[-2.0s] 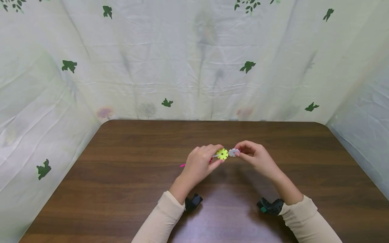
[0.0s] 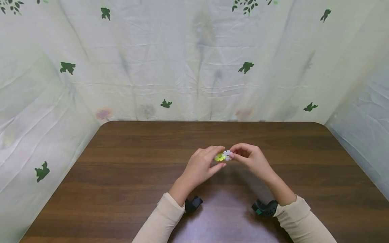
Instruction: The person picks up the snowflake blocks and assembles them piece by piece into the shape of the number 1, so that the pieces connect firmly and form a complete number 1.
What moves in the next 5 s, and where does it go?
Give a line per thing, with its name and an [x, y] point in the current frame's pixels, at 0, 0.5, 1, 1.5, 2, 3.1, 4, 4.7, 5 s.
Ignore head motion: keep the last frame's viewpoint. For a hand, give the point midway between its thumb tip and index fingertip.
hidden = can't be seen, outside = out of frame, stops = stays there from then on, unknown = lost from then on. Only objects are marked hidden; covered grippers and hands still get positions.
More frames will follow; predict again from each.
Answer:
green snowflake block: [246, 152] [246, 152] [246, 152] [246, 152] [247, 151] [241, 146] [232, 151] [230, 153] [229, 153]
right hand: [224, 154] [222, 154] [237, 142] [241, 146] [241, 150] [236, 146] [227, 153] [225, 154] [224, 154]

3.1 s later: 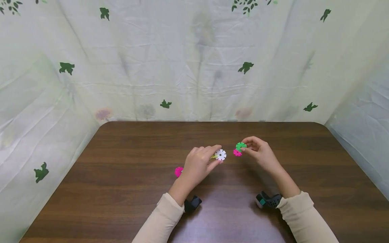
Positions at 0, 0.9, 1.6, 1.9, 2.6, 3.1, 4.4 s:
green snowflake block: [241, 146] [232, 152] [229, 154] [229, 154] [225, 159] stops
right hand: [236, 146] [227, 153] [225, 155] [224, 155] [219, 158] [227, 149] [234, 151]

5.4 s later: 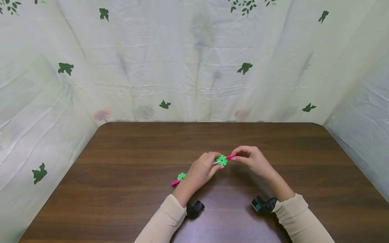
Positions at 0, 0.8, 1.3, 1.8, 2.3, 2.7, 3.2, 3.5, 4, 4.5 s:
chain of multicolored snowflake blocks: [216, 163] [215, 164] [216, 164] [216, 163] [214, 166] [214, 165] [213, 167] [215, 166] [220, 168] [220, 174]
white snowflake block: [216, 163] [215, 164] [216, 165] [217, 163] [218, 164] [221, 161] [222, 159] [221, 155] [221, 153] [219, 160]
green snowflake block: [222, 161] [222, 162] [222, 163] [223, 161] [224, 160] [227, 158] [227, 155] [226, 150] [222, 146] [219, 154]
pink snowflake block: [231, 157] [230, 159] [230, 159] [230, 158] [232, 157] [235, 155] [235, 151] [232, 143] [225, 138] [221, 146]
left hand: [216, 162] [217, 163] [217, 164] [217, 162] [218, 161] [203, 159] [201, 167] [207, 165] [213, 166] [213, 171]
right hand: [226, 158] [224, 160] [224, 160] [223, 157] [221, 159] [224, 157] [224, 153] [224, 144] [218, 139] [215, 147]

